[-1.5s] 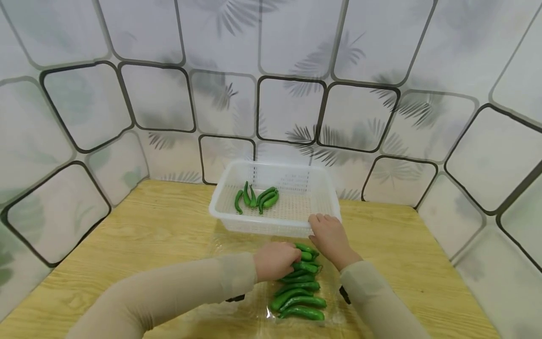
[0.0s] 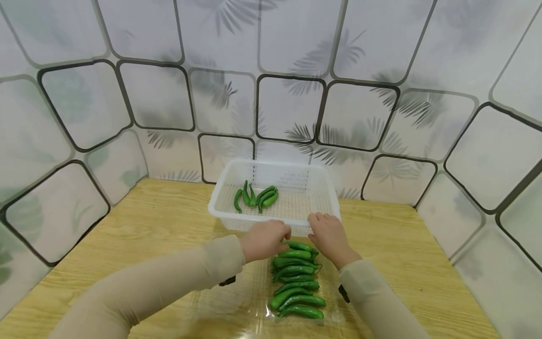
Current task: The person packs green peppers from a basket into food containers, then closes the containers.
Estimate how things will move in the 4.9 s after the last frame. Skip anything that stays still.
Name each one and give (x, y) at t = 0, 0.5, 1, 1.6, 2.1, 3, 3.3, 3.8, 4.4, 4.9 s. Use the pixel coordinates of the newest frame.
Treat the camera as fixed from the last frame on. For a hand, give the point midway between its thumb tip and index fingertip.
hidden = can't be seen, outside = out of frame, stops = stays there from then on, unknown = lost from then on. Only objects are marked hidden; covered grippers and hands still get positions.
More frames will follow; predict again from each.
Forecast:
left hand: (288, 246) (279, 210) (261, 200) (256, 199) (258, 201) (250, 205) (251, 202) (253, 210) (248, 211) (244, 210)

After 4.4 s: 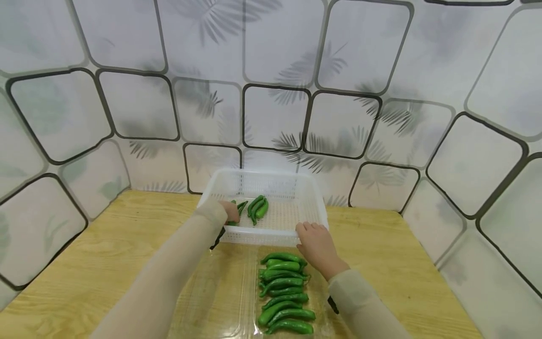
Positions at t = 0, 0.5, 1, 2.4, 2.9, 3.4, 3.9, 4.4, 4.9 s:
bunch of two green peppers: (240, 208) (238, 211) (241, 210) (260, 212) (268, 227) (272, 238) (274, 248) (278, 247) (285, 269)
left hand: (235, 221) (231, 219) (232, 212) (253, 217) (261, 230) (265, 242) (267, 250) (271, 251) (277, 271)

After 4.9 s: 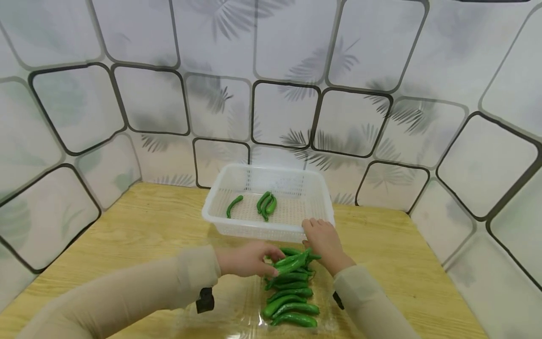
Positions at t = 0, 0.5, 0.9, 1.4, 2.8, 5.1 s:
bunch of two green peppers: (290, 264) (292, 273) (294, 278) stops
left hand: (283, 266) (283, 280) (284, 286) (282, 289) (252, 197) unknown

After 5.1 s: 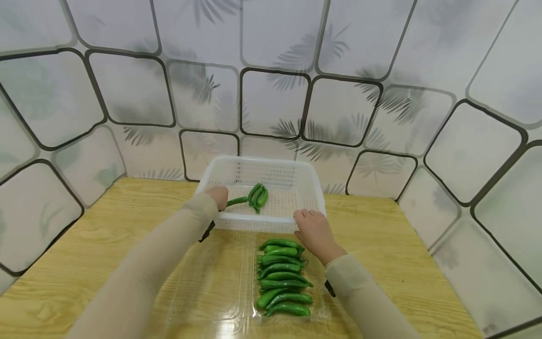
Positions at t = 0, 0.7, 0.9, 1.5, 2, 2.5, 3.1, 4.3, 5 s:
slender curved green pepper: hidden (238, 197) (239, 197) (241, 197) (246, 201) (257, 213) (269, 236) (287, 288) (287, 293)

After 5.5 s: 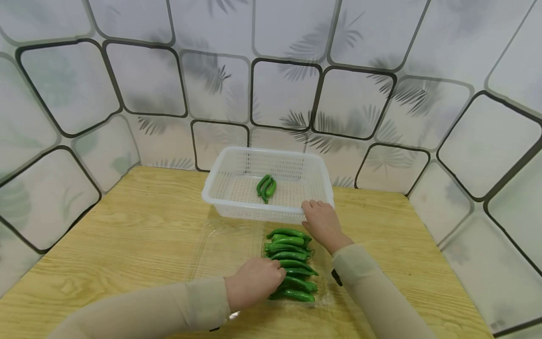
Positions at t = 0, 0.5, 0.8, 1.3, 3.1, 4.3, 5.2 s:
linked pair of green peppers: (263, 186) (263, 186) (263, 186) (263, 186) (263, 186) (263, 175) (269, 166)
left hand: (275, 279) (280, 281) (279, 269) (271, 236) unknown

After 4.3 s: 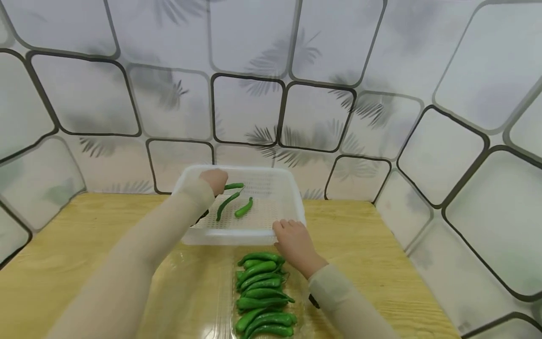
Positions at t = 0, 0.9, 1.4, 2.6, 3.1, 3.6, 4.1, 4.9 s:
linked pair of green peppers: (229, 194) (235, 186) (242, 188) (239, 203) (242, 211) (243, 224) (248, 241) (256, 270)
left hand: (221, 192) (223, 184) (228, 186) (223, 199) (226, 208) (227, 221) (232, 236) (240, 264)

